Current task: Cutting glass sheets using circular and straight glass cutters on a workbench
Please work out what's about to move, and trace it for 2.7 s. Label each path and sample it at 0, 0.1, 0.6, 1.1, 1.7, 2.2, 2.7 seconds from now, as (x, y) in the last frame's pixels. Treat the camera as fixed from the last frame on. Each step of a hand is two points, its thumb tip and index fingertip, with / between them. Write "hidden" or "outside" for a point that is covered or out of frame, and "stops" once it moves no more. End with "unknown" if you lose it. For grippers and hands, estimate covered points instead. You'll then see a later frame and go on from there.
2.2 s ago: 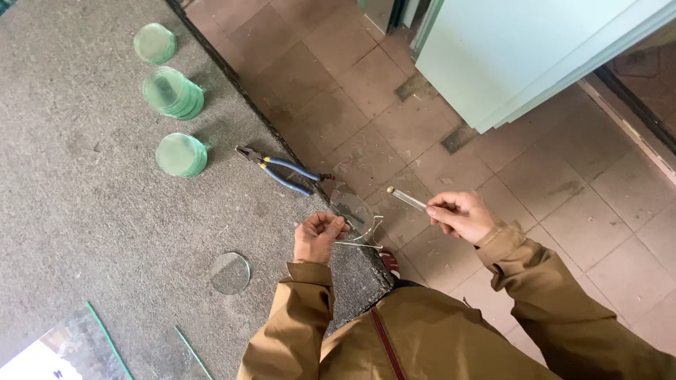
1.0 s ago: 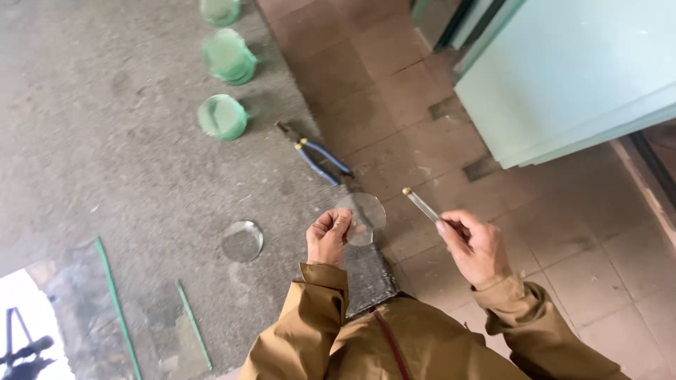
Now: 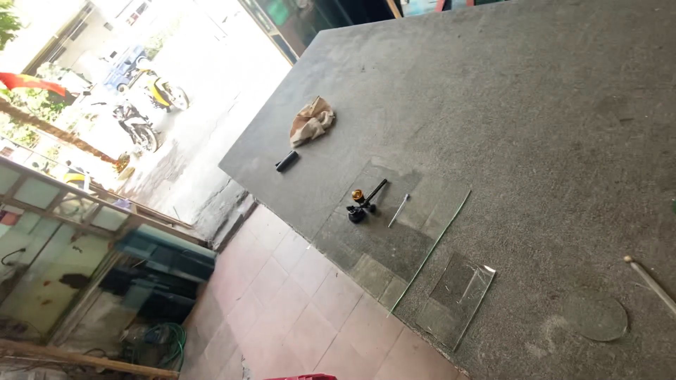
pen-style glass cutter: (653, 285) outside (661, 303) stops
right hand: (517, 225)/(525, 210) (561, 240)/(572, 229) outside outside outside outside outside

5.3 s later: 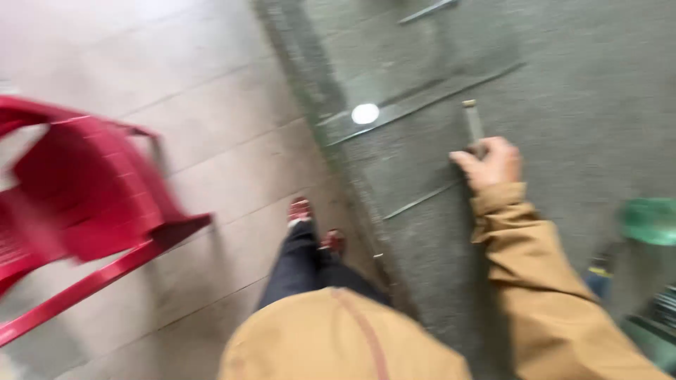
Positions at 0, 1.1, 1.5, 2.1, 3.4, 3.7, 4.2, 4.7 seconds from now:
pen-style glass cutter: (474, 129) (457, 224) (437, 239) (436, 258) hidden (406, 225) (515, 340) outside
small clear glass piece: (407, 182) (397, 189) (395, 189) (398, 190) (383, 203) (353, 208) (426, 236) (473, 295)
left hand: (387, 322)/(366, 304) (358, 205)/(353, 208) (359, 205)/(353, 208) (361, 203)/(355, 205) (348, 214)/(347, 213) (341, 216)/(340, 216) (410, 246)/(408, 238) (449, 299)/(433, 309)
right hand: (460, 152)/(476, 146) (422, 218)/(423, 209) (413, 222)/(416, 223) (415, 236)/(424, 248) (428, 215)/(412, 191) (419, 233)/(405, 194) (519, 316)/(491, 317) outside

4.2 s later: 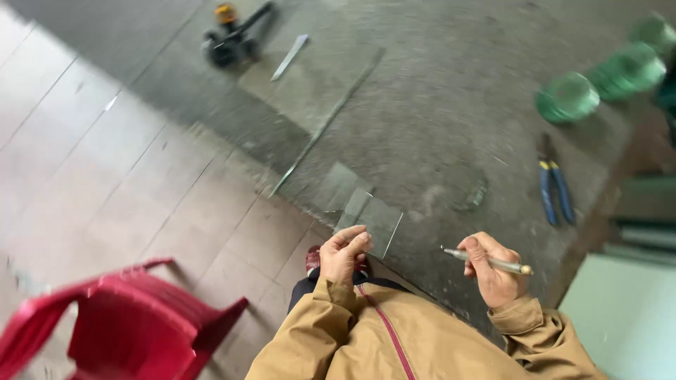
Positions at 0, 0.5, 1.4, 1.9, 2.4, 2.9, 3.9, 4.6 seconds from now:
pen-style glass cutter: (486, 261) (518, 336) (476, 308) (477, 325) (529, 351) (598, 366) (669, 369) (673, 370)
small clear glass piece: (370, 222) (438, 242) (441, 246) (450, 253) (493, 282) (558, 305) (593, 310) (597, 305)
left hand: (368, 236)/(366, 230) (435, 258)/(431, 273) (430, 244)/(435, 222) (454, 231)/(450, 225) (498, 276)/(492, 268) (569, 305)/(562, 297) (603, 306)/(596, 293) (604, 303)/(598, 299)
right hand: (472, 240)/(460, 253) (506, 313)/(509, 313) (470, 285)/(474, 291) (475, 299)/(479, 314) (540, 364)/(530, 361) (611, 379)/(601, 376) outside outside

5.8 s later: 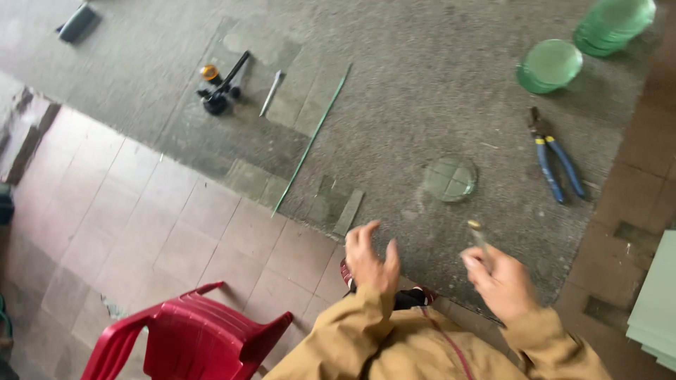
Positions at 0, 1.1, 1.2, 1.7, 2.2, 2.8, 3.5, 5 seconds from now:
pen-style glass cutter: (482, 245) (387, 221) (384, 225) (358, 223) (356, 225) (449, 254) (575, 294) (498, 268)
small clear glass piece: (336, 205) (327, 221) (326, 219) (322, 220) (324, 221) (333, 228) (464, 251) (451, 257)
left hand: (389, 241)/(378, 224) (327, 231)/(325, 238) (326, 230)/(324, 238) (330, 231)/(326, 239) (329, 232)/(325, 240) (333, 235)/(329, 242) (443, 262)/(430, 267) (439, 266)/(424, 266)
right hand: (468, 260)/(465, 270) (365, 218)/(367, 216) (360, 221)/(361, 218) (338, 219)/(344, 221) (338, 220)/(345, 222) (417, 247)/(418, 259) (555, 279)/(551, 276) (481, 250)/(488, 256)

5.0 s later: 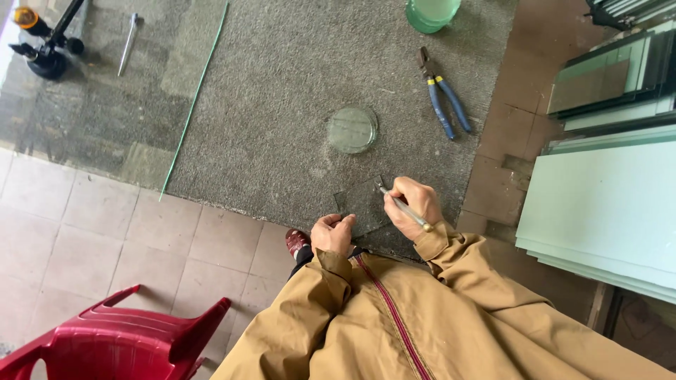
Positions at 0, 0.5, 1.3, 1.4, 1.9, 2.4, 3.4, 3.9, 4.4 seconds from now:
pen-style glass cutter: (406, 209) (524, 223) (518, 244) (521, 242) (534, 226) (530, 224) (531, 231) (543, 229) (544, 233)
small clear glass piece: (364, 207) (387, 200) (472, 192) (471, 190) (471, 207) (471, 210) (480, 189) (476, 187) (454, 180)
left hand: (355, 218)/(342, 221) (380, 199)/(375, 198) (473, 187)/(466, 186) (472, 187)/(464, 186) (474, 203)/(466, 202) (473, 202)/(464, 203) (478, 192)/(466, 187) (471, 193)/(460, 191) (443, 185)/(434, 185)
right hand: (389, 194)/(395, 199) (506, 219)/(492, 225) (531, 254)/(524, 263) (530, 253)/(523, 260) (542, 233)/(535, 245) (540, 230)/(534, 240) (539, 245)/(529, 247) (546, 240)/(541, 240) (523, 240)/(517, 242)

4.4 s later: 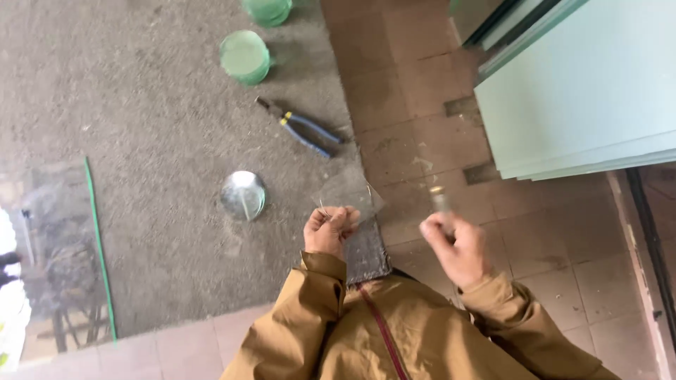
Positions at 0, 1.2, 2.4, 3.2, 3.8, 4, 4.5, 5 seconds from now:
pen-style glass cutter: (441, 211) (424, 248) (445, 194) (411, 187) (272, 164) stops
blue-handled pliers: (296, 126) (296, 126) (296, 126) (296, 126) (296, 126) (296, 126) (309, 130) (383, 255)
small clear glass piece: (350, 198) (317, 228) (391, 185) (357, 201) (274, 280) (285, 278) (292, 274) (292, 264)
left hand: (342, 208)/(336, 213) (318, 236)/(293, 215) (385, 185)/(382, 184) (351, 197)/(351, 197) (268, 284)/(263, 282) (279, 276)/(273, 273) (289, 277)/(279, 266) (285, 265)/(277, 260)
right hand: (426, 228)/(425, 231) (401, 243)/(398, 254) (462, 210)/(462, 205) (423, 203)/(424, 197) (307, 183)/(304, 179) (349, 196)/(353, 191) (332, 151)/(336, 141) (412, 278)/(409, 279)

